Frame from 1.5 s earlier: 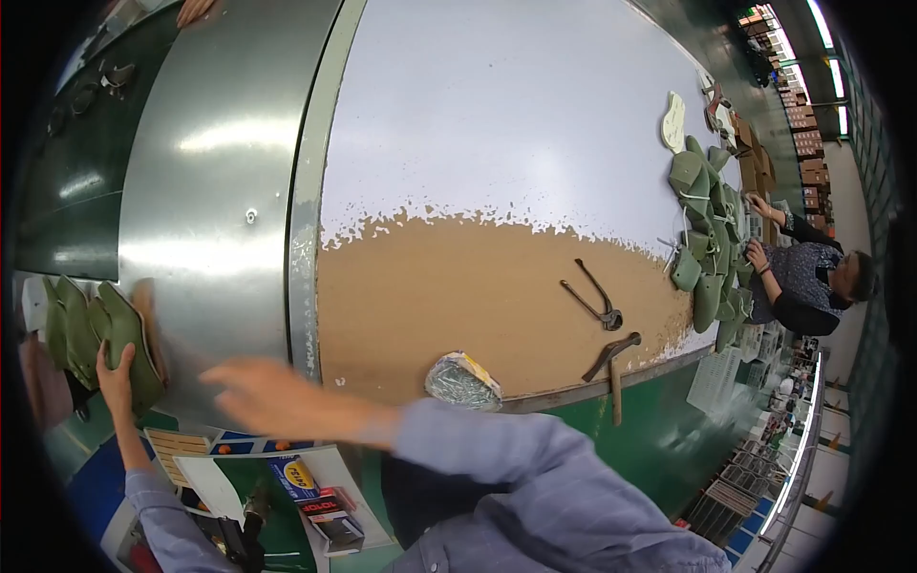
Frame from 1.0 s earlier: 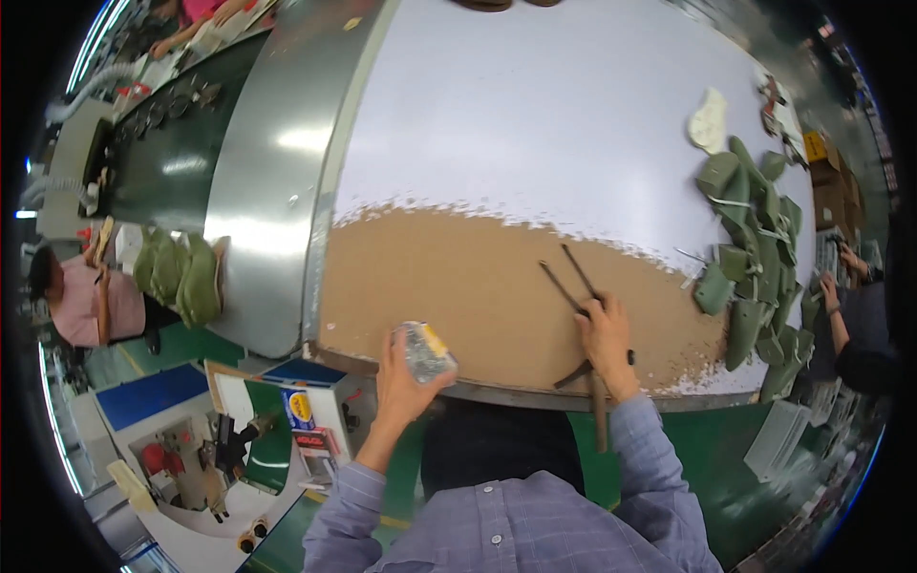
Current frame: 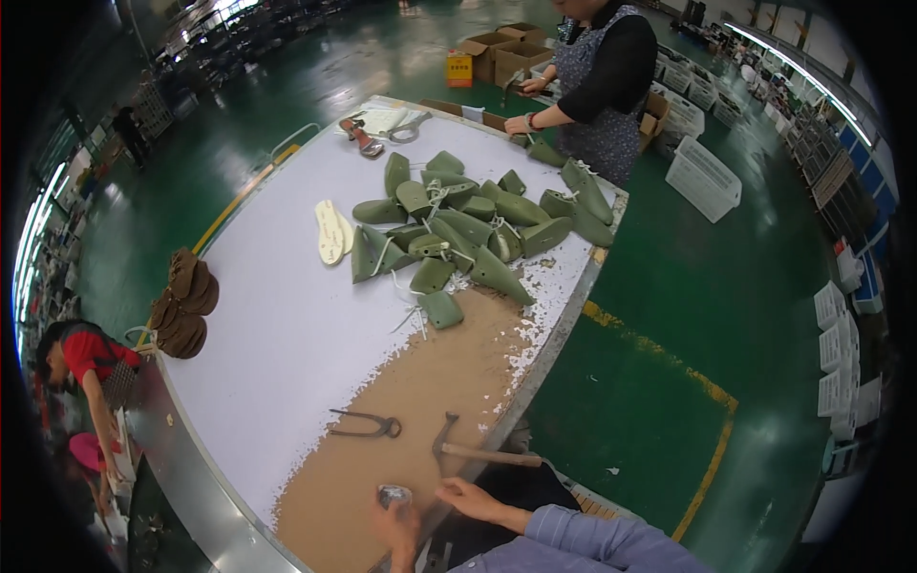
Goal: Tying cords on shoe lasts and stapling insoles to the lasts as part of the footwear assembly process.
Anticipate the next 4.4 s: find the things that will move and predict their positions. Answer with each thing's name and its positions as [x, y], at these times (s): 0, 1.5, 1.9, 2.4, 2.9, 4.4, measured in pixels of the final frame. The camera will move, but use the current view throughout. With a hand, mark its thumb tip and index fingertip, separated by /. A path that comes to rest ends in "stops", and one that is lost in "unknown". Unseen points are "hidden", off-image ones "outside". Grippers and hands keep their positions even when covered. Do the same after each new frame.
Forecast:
plastic bag of nails: [393, 497] [512, 351] hidden hidden hidden hidden
wooden-handled hammer: [470, 450] [470, 450] [470, 450] [470, 450] [458, 434] [470, 378]
left hand: [409, 508]/[399, 505] [521, 367]/[500, 336] [526, 387]/[515, 357] [539, 354]/[534, 338] [408, 421]/[381, 419] outside
right hand: [435, 493]/[439, 485] [513, 361]/[513, 362] [506, 391]/[508, 394] [568, 412]/[567, 413] [510, 435]/[487, 423] [500, 395]/[491, 375]

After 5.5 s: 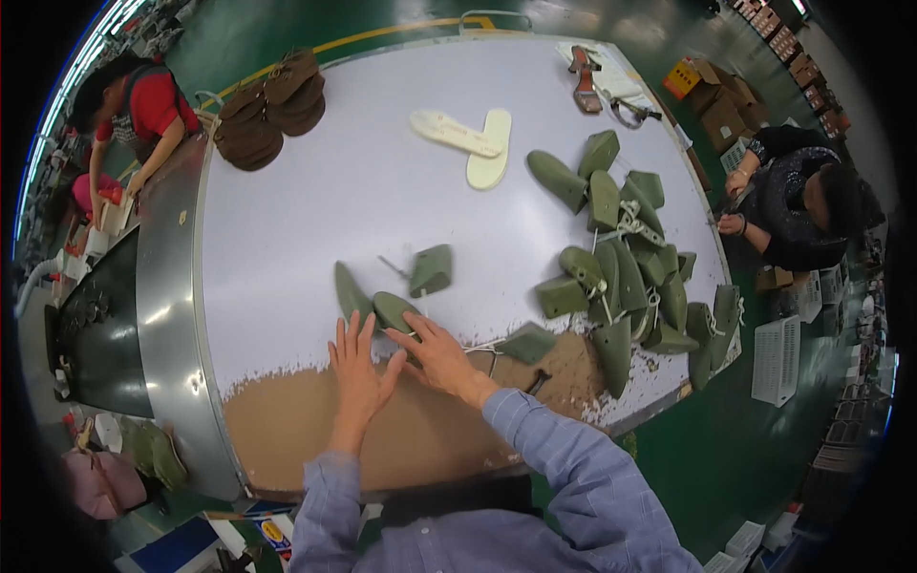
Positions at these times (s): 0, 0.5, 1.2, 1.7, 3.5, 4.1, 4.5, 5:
green shoe last with cord: [398, 312] [415, 348] [410, 363] [419, 372] [408, 400] stops
green shoe last with cord: [352, 297] [278, 373] [287, 387] stops
left hand: [397, 354]/[369, 317] [319, 395]/[303, 371] [433, 432]/[429, 403] [460, 416]/[471, 386] [442, 414]/[432, 391] stops
right hand: [405, 362]/[397, 327] [478, 372]/[477, 356] [467, 435]/[474, 419] [467, 412]/[471, 399] [473, 402]/[474, 399] [455, 403]/[458, 401] [503, 379]/[490, 384] [491, 371]/[476, 386]

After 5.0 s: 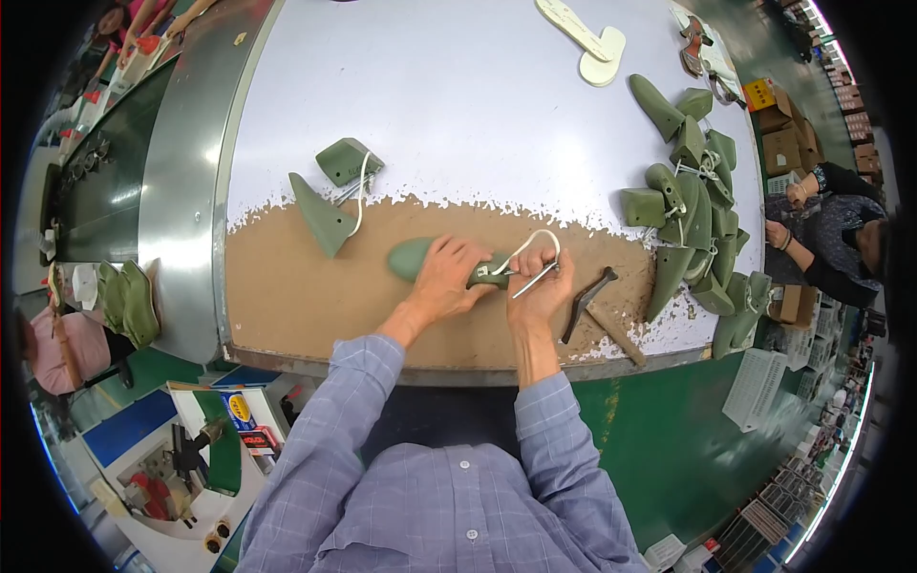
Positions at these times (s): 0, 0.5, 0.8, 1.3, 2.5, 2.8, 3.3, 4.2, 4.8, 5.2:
right hand: [567, 252]/[547, 263] [562, 251]/[541, 256] [543, 251]/[539, 248] [511, 265]/[514, 245] [527, 287]/[534, 265] [487, 285]/[476, 242] [483, 284]/[475, 238] [480, 292]/[478, 241] [480, 287]/[482, 250] [557, 231]/[561, 206]

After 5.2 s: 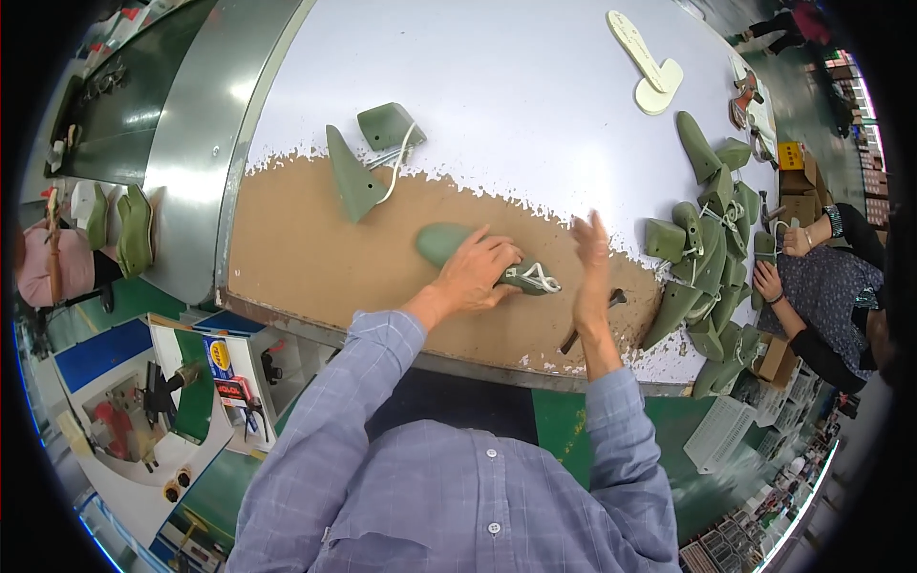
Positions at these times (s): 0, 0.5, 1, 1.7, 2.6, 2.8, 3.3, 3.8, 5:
wooden-handled hammer: [602, 318] [638, 335] [608, 338] [548, 317] [593, 287] stops
green shoe last with cord: [484, 258] [482, 258] [482, 258] [471, 251] [520, 150] stops
green shoe last with cord: [357, 176] [357, 176] [357, 176] [357, 176] [380, 243] [359, 227] [472, 251] [484, 319] [464, 308]
left hand: [514, 290]/[515, 261] [512, 288]/[513, 260] [507, 288]/[510, 261] [501, 284]/[511, 251] [420, 257]/[413, 237] [471, 289]/[488, 254] [513, 313]/[538, 272] [491, 295]/[498, 258] [487, 309]/[487, 282]
right hand: [583, 245]/[589, 221] [605, 369]/[628, 347] [585, 370]/[612, 351] [539, 351]/[557, 328] [449, 258]/[457, 249] [465, 311]/[458, 294] [528, 329]/[528, 305] [587, 365]/[602, 342] [532, 308]/[540, 307]

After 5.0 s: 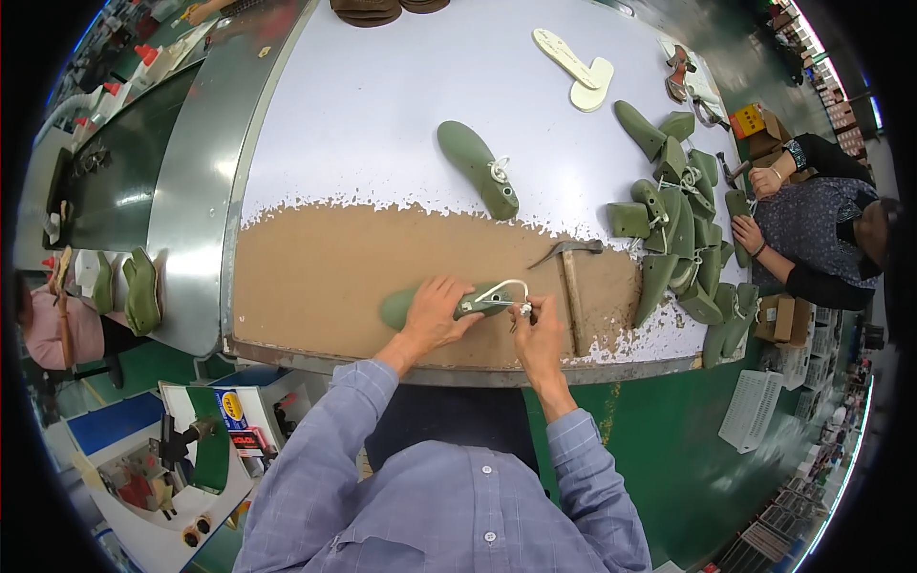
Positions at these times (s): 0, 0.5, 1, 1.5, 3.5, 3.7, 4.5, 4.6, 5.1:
wooden-handled hammer: [570, 278] [570, 278] [570, 278] [570, 278] [593, 306] [542, 317] [553, 312] [574, 304] [564, 315]
green shoe last with cord: [477, 169] [477, 169] [477, 169] [477, 169] [477, 169] [477, 169] [477, 169] [477, 169] [390, 160]
green shoe last with cord: [447, 305] [447, 301] [448, 300] [445, 301] [442, 303] [448, 301] [438, 283] [429, 245] [350, 150]
left hand: [477, 316]/[472, 289] [479, 312]/[472, 286] [479, 311]/[471, 286] [472, 310]/[471, 286] [474, 318]/[469, 291] [475, 317]/[471, 290] [452, 307]/[463, 283] [429, 273]/[447, 254] [382, 198]/[365, 157]
right hand: [517, 303]/[525, 301] [519, 288]/[531, 289] [538, 301]/[535, 306] [492, 303]/[493, 298] [576, 383]/[590, 355] [563, 382]/[575, 357] [563, 364]/[569, 349] [576, 346]/[582, 332] [453, 177]/[454, 161]

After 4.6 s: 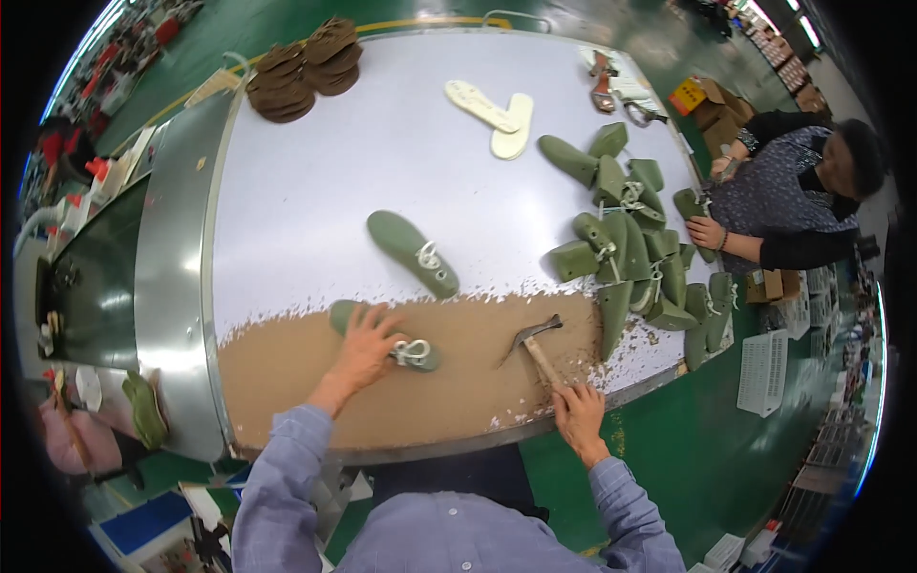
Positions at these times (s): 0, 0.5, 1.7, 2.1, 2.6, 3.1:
green shoe last with cord: [413, 254] [332, 261] [271, 277] stops
green shoe last with cord: [384, 337] [295, 258] [237, 290] stops
green shoe last with cord: hidden hidden [456, 332] [399, 371] [399, 379] [402, 383]
green shoe last with cord: hidden hidden [488, 272] [653, 189] [503, 201] [503, 201]
left hand: [392, 359]/[404, 339] [335, 297]/[310, 262] [456, 353]/[448, 314] [423, 378]/[416, 349] [417, 303]/[415, 259] [443, 236]/[429, 226]
right hand: [547, 395]/[549, 382] [391, 268]/[389, 251] [489, 289]/[499, 257] [649, 172]/[660, 166] [418, 328]/[429, 323] [428, 348]/[416, 349]

